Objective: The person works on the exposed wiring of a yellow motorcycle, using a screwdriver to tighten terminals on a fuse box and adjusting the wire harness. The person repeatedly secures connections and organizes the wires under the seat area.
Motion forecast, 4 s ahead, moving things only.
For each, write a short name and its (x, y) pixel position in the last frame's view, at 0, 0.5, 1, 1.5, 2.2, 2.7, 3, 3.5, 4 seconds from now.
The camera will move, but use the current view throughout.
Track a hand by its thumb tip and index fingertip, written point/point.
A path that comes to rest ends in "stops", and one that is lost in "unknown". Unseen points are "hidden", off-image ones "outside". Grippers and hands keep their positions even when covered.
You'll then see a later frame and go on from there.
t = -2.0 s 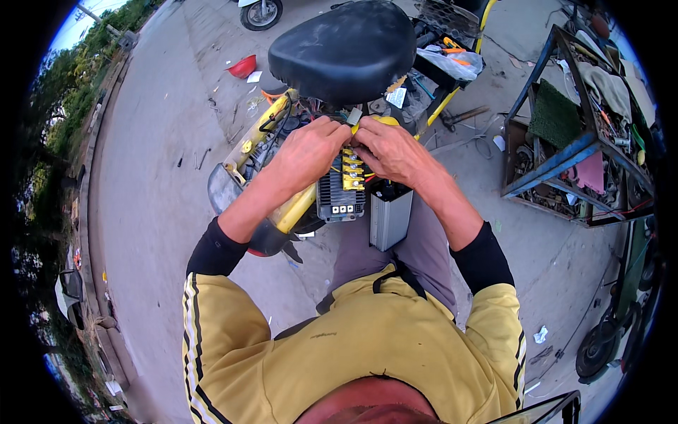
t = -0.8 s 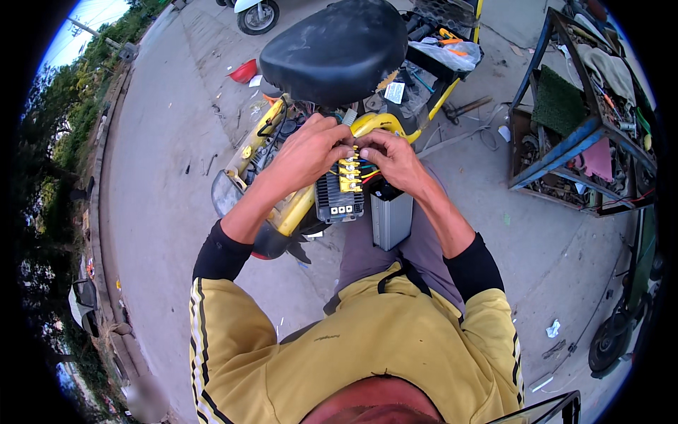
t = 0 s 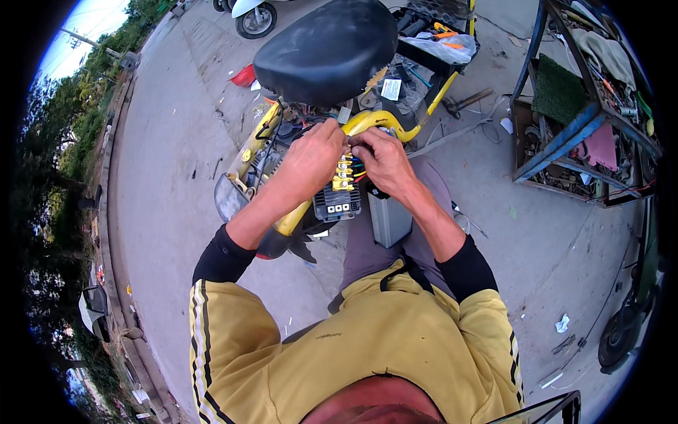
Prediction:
yellow terminal block: (343, 171) (343, 169) (342, 169) (344, 166) (350, 159) (349, 161) (346, 164) stops
left hand: (343, 149)/(340, 142) (342, 148)/(340, 141) (340, 149)/(337, 142) (340, 148)/(341, 140) (299, 166)/(294, 149) (308, 174)/(294, 146) (361, 197)/(338, 132) (362, 196)/(339, 137) (356, 196)/(338, 143)
right hand: (356, 149)/(353, 142) (356, 148)/(353, 140) (356, 148)/(353, 140) (356, 149)/(353, 138) (364, 166)/(364, 147) (374, 162)/(372, 144) (391, 130)/(389, 119) (427, 90)/(424, 80) (428, 84)/(428, 80)

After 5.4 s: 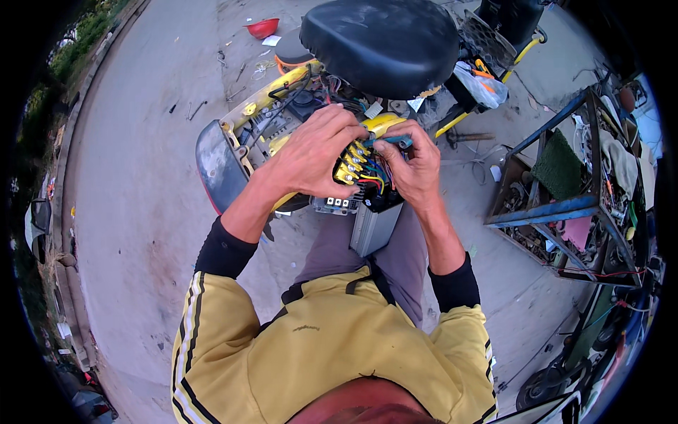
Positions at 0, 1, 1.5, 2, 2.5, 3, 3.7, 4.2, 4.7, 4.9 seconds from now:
teal L-shaped socket wrench: (390, 141) (397, 139) (397, 144) (394, 142) (401, 134) (377, 142) (399, 126) (402, 143) (391, 143) (386, 140)
left hand: (349, 183)/(364, 135) (350, 184)/(365, 135) (350, 184)/(362, 133) (348, 185)/(362, 135) (348, 183)/(363, 135) (347, 184)/(364, 135) (347, 184)/(371, 159) (353, 187)/(372, 160) (354, 188)/(376, 156) (356, 186)/(377, 153)
right hand: (381, 140)/(386, 132) (375, 145)/(378, 135) (370, 148)/(371, 138) (362, 142)/(375, 135) (364, 136)/(381, 138) (371, 160)/(370, 140) (390, 142)/(386, 131) (399, 144)/(408, 121) (398, 148)/(402, 138) (403, 147)/(406, 137)

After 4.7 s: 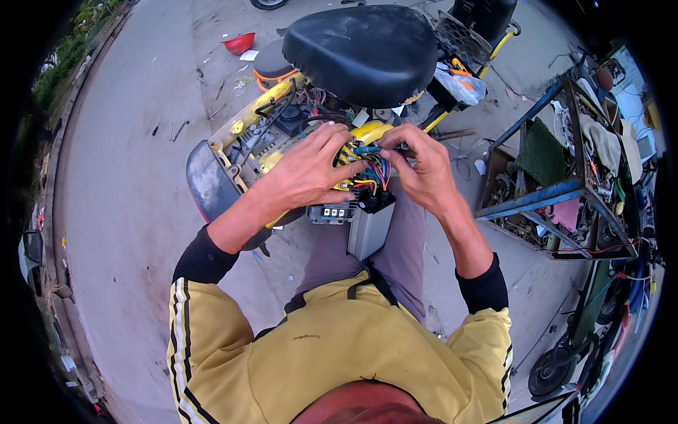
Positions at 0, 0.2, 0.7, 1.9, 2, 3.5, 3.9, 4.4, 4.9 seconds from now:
yellow terminal block: (346, 165) (346, 166) (350, 166) (351, 168) (352, 169) (338, 175) (343, 175) (345, 182) (345, 182)
teal L-shaped socket wrench: (379, 151) (376, 148) (374, 150) (370, 149) (370, 148) (359, 154) (361, 154) (357, 147) (360, 159)
left hand: (346, 196)/(365, 164) (348, 195)/(365, 161) (349, 198)/(364, 164) (352, 201)/(368, 167) (351, 201)/(367, 167) (341, 195)/(347, 148) (346, 191)/(348, 151) (348, 198)/(349, 158) (347, 201)/(349, 158)
right hand: (385, 154)/(388, 144) (390, 152)/(392, 143) (395, 154)/(392, 146) (381, 147)/(390, 144) (380, 145)/(389, 144) (365, 155)/(364, 147) (366, 158)/(364, 146) (365, 165)/(364, 152) (363, 166)/(363, 153)

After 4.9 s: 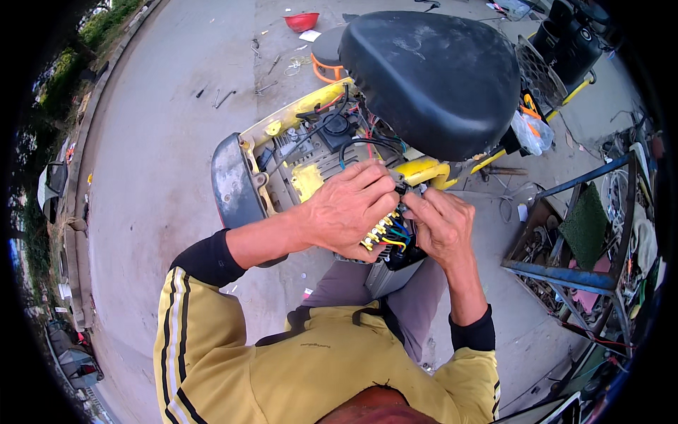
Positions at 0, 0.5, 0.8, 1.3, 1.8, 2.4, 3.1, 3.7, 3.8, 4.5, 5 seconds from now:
yellow terminal block: (380, 225) (374, 224) (381, 213) (389, 208) (395, 204) (396, 201) (393, 217) (390, 204) stops
teal L-shaped socket wrench: (404, 204) (396, 205) (429, 197) (407, 232) (416, 228) (418, 222) (376, 254) (340, 190) (342, 186) (342, 193) (352, 203)
black finned controller box: (358, 255) (358, 255) (358, 255) (358, 255) (362, 226) (364, 221) (365, 218) (364, 221) (363, 219) (363, 218) (367, 216)
left hand: (377, 243)/(391, 201) (374, 240)/(389, 198) (376, 243)/(393, 192) (349, 189)/(356, 158) (345, 169)/(349, 152) (343, 173)/(348, 162) (367, 281)/(367, 221) (328, 194)/(328, 182) (328, 191)/(329, 179) (325, 200)/(326, 193) (346, 215)/(338, 208)
right hand: (404, 212)/(408, 199) (401, 209)/(405, 200) (434, 205)/(438, 197) (393, 235)/(409, 221) (383, 234)/(412, 205) (383, 232)/(414, 202) (369, 263)/(373, 239) (338, 246)/(411, 202) (335, 246)/(408, 199) (332, 242)/(408, 196) (338, 229)/(412, 196)

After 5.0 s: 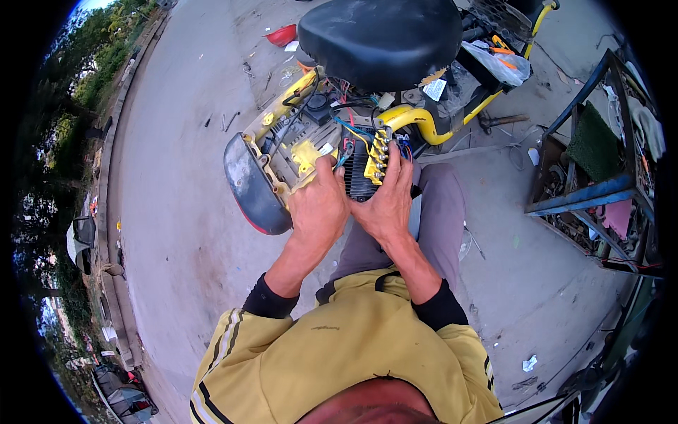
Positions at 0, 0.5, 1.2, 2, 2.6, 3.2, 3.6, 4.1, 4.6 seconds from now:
yellow terminal block: (378, 155) (373, 154) (375, 154) (376, 154) (377, 153) (379, 152) (377, 157) (372, 166) (369, 170)
teal L-shaped socket wrench: (342, 159) (342, 156) (334, 138) (331, 145) (338, 154) (341, 178) (378, 148) (381, 147) (366, 151)
left hand: (339, 170)/(331, 167) (340, 170)/(328, 179) (319, 141)/(319, 137) (309, 145)/(316, 140) (331, 165)/(320, 166) (348, 164)/(339, 178) (353, 166)/(358, 150) (338, 133)/(341, 125) (354, 130)/(349, 123)
right hand: (339, 190)/(395, 141) (341, 194)/(393, 137) (344, 198)/(394, 136) (343, 200)/(394, 137) (344, 198)/(394, 137) (365, 181)/(393, 137) (355, 166)/(367, 140) (381, 144)/(373, 126) (373, 154)/(357, 134)

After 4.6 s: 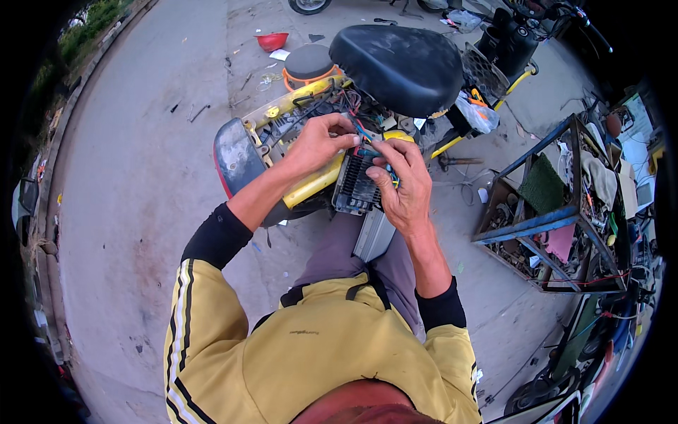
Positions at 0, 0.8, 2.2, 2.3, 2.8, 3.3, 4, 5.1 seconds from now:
left hand: (356, 141)/(352, 134) (358, 145)/(365, 134) (353, 145)/(365, 141) (350, 147)/(364, 143) (354, 166)/(366, 150) stops
right hand: (382, 163)/(377, 142) (374, 165)/(376, 146) (394, 155)/(390, 144) (398, 152)/(392, 142) (400, 155)/(398, 144) (385, 164)/(389, 149) (405, 157)/(403, 143) (381, 167)/(388, 151)

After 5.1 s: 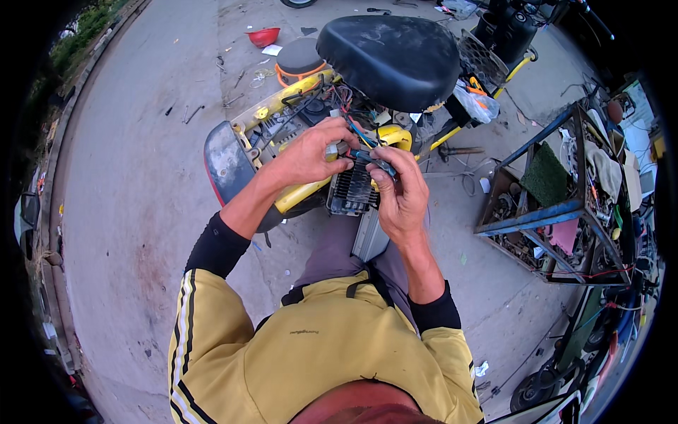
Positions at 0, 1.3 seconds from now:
teal L-shaped socket wrench: (375, 161) (423, 185)
right hand: (374, 167)/(381, 150) (416, 183)/(415, 179)

